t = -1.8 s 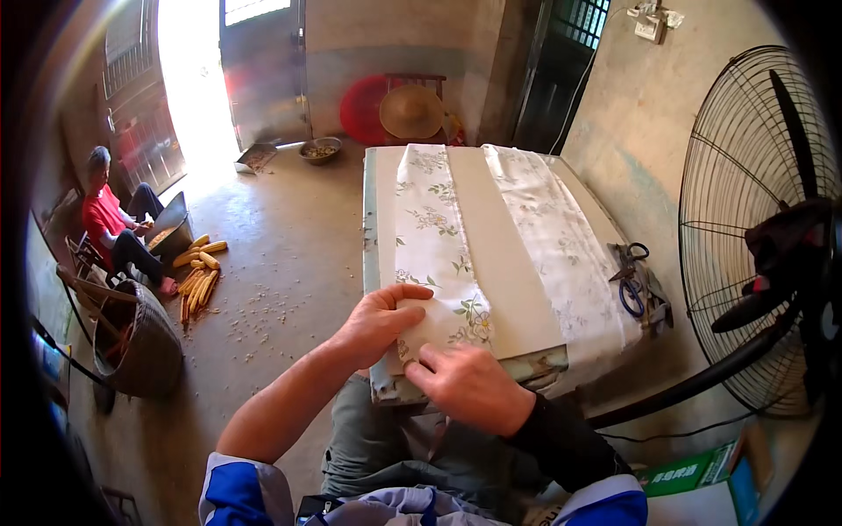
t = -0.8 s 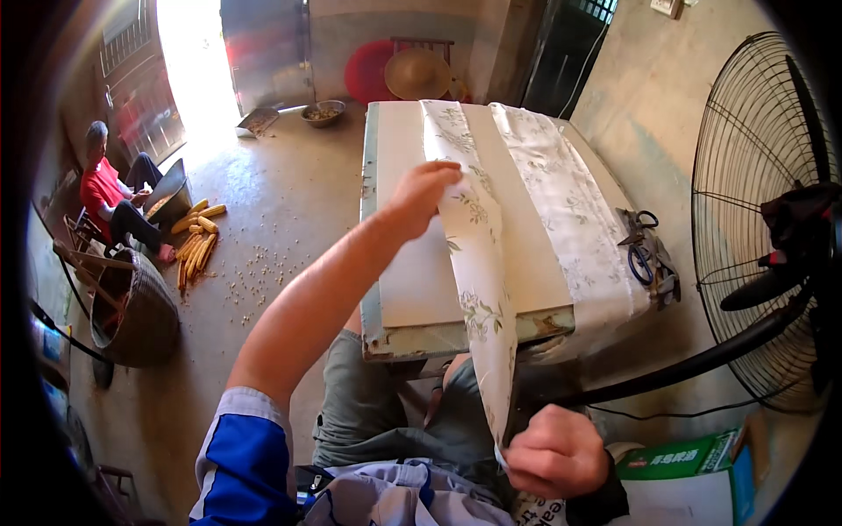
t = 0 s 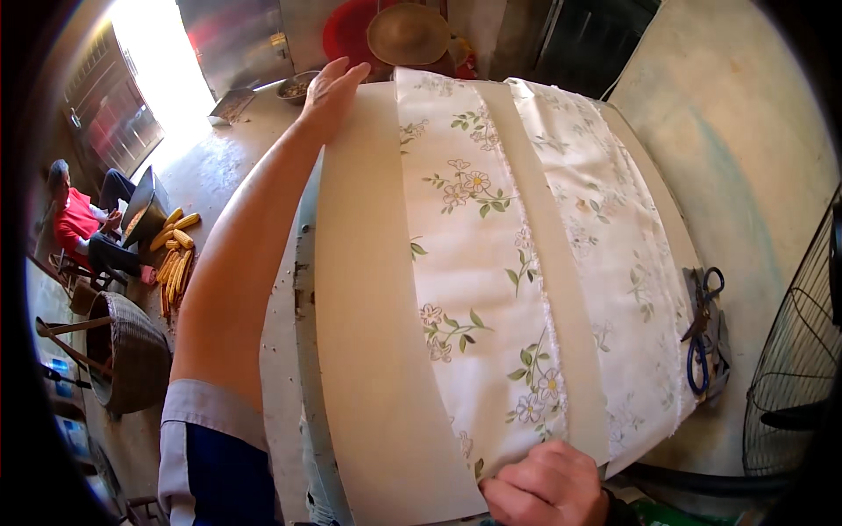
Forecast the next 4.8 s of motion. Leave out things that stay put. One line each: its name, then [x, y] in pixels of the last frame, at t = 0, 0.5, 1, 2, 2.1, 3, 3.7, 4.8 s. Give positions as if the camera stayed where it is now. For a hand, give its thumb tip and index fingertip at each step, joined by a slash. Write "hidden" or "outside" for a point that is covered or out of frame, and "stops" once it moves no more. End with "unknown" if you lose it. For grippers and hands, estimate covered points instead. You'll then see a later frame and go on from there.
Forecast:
narrow white floral fabric strip: [474, 243] [459, 257] [431, 315] [439, 304] [439, 306] [436, 308] [437, 301] [434, 301]
left hand: [376, 71]/[354, 57] [368, 242]/[363, 194] [418, 441]/[426, 396] [415, 414]/[419, 399] [414, 412]/[418, 400] [396, 422]/[394, 406] [394, 406]/[381, 372] [402, 421]/[401, 404]
right hand: [499, 498]/[493, 487] [456, 453]/[450, 440] [465, 480]/[475, 461] [511, 416]/[516, 411] [511, 416]/[516, 411] [525, 410]/[530, 399] [520, 384]/[538, 351] [513, 388]/[510, 373]

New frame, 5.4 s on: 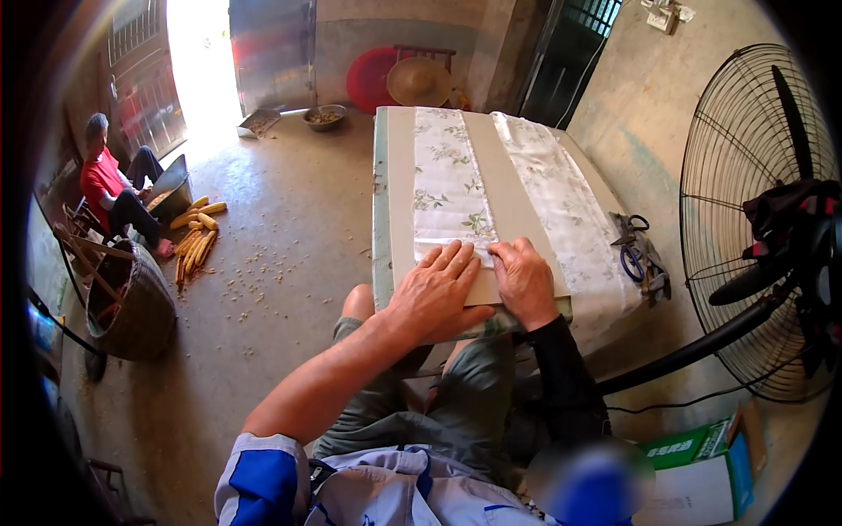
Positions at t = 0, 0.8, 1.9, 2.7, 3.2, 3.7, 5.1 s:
left hand: [487, 311]/[475, 255] [479, 316]/[475, 261] [451, 299]/[441, 263] [443, 280]/[442, 273] [427, 283]/[430, 263] [425, 256]/[420, 233] [431, 255]/[425, 220]
right hand: [494, 256]/[490, 249] [453, 305]/[467, 259] [483, 275]/[483, 266] [488, 282]/[484, 264] [498, 278]/[493, 266] [495, 253]/[499, 238] [488, 252]/[509, 232]

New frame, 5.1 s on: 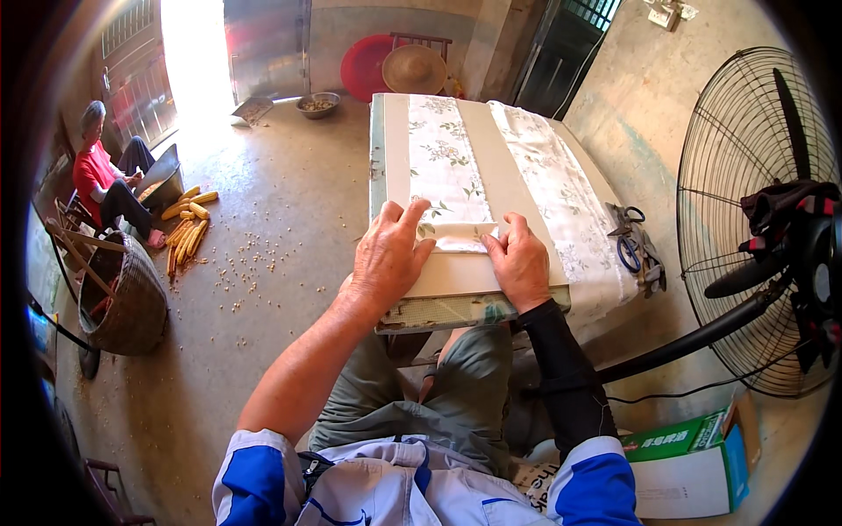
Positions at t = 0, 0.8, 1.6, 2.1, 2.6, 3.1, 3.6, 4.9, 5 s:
left hand: [428, 241]/[422, 206] [428, 242]/[422, 234] [434, 243]/[430, 229] [482, 279]/[452, 229] [465, 312]/[437, 237] [462, 316]/[441, 241] [515, 283]/[493, 232] [441, 249]/[437, 231] [431, 245]/[432, 234]
right hand: [486, 239]/[506, 219] [481, 235]/[493, 217] [440, 287]/[470, 233] [462, 285]/[475, 231] [444, 289]/[473, 230] [450, 299]/[467, 236] [469, 294]/[474, 237] [477, 245]/[478, 237] [476, 246]/[477, 238]

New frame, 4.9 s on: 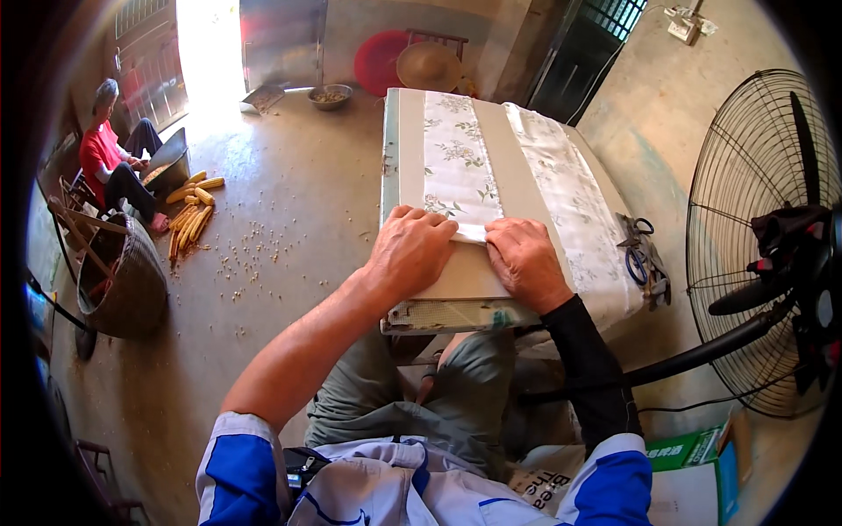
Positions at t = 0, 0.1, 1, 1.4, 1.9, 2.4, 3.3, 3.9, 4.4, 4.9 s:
left hand: [452, 250]/[449, 231] [443, 246]/[443, 234] [429, 265]/[430, 244] [430, 248]/[424, 219] [431, 246]/[421, 208] [436, 246]/[428, 206] [431, 249]/[423, 239] [537, 289]/[526, 246] [483, 280]/[452, 226] [457, 277]/[433, 227]
right hand: [489, 248]/[490, 240] [488, 249]/[489, 242] [507, 270]/[507, 253] [503, 254]/[522, 225] [498, 252]/[523, 223] [498, 253]/[521, 230] [432, 298]/[465, 232] [465, 296]/[474, 241] [457, 296]/[479, 235] [463, 289]/[479, 239]

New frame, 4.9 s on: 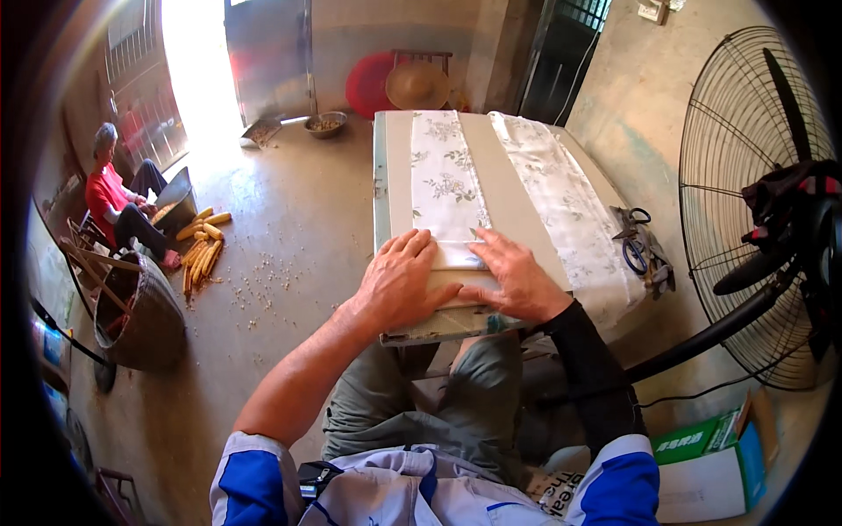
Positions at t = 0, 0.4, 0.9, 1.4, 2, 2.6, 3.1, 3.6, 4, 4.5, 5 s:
left hand: [453, 286]/[427, 241] [453, 277]/[432, 248] [433, 264]/[436, 254] [423, 286]/[427, 266] [424, 267]/[417, 238] [427, 265]/[415, 229] [426, 264]/[413, 227] [423, 264]/[416, 249] [425, 263]/[415, 253] [520, 302]/[502, 253] [458, 293]/[438, 246]
right hand: [460, 297]/[474, 247] [477, 264]/[479, 256] [492, 262]/[487, 247] [503, 281]/[501, 264] [497, 266]/[510, 236] [494, 262]/[511, 234] [496, 261]/[515, 232] [406, 311]/[425, 249] [449, 312]/[483, 247] [473, 307]/[481, 251] [455, 310]/[485, 248]

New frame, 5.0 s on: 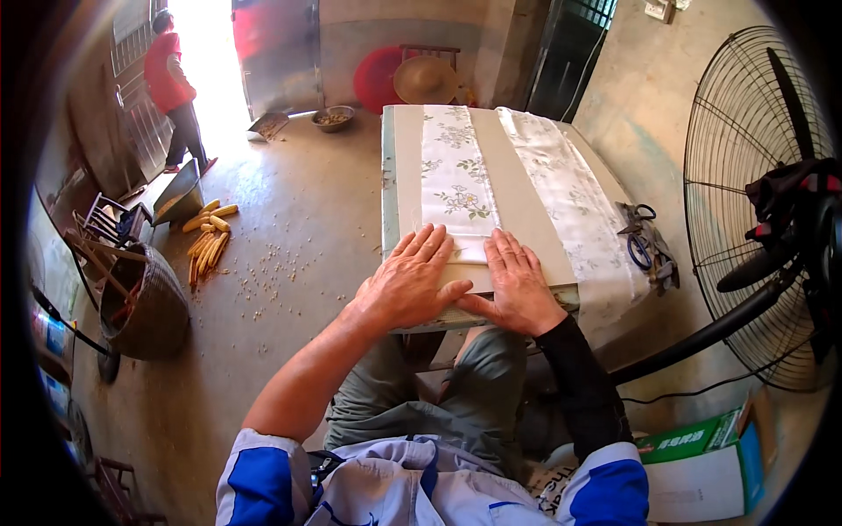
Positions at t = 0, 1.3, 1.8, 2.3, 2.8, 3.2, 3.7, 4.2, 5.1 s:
left hand: [462, 283]/[443, 238] [478, 303]/[467, 245] [467, 272]/[451, 234] [444, 258]/[448, 249] [440, 281]/[446, 265] [429, 264]/[430, 242] [433, 254]/[424, 224] [433, 249]/[423, 217] [494, 300]/[485, 243]
right hand: [459, 301]/[490, 240] [496, 268]/[494, 259] [491, 258]/[491, 255] [503, 253]/[499, 242] [508, 280]/[502, 261] [507, 263]/[507, 246] [501, 258]/[512, 231] [502, 250]/[518, 227] [499, 250]/[517, 230]

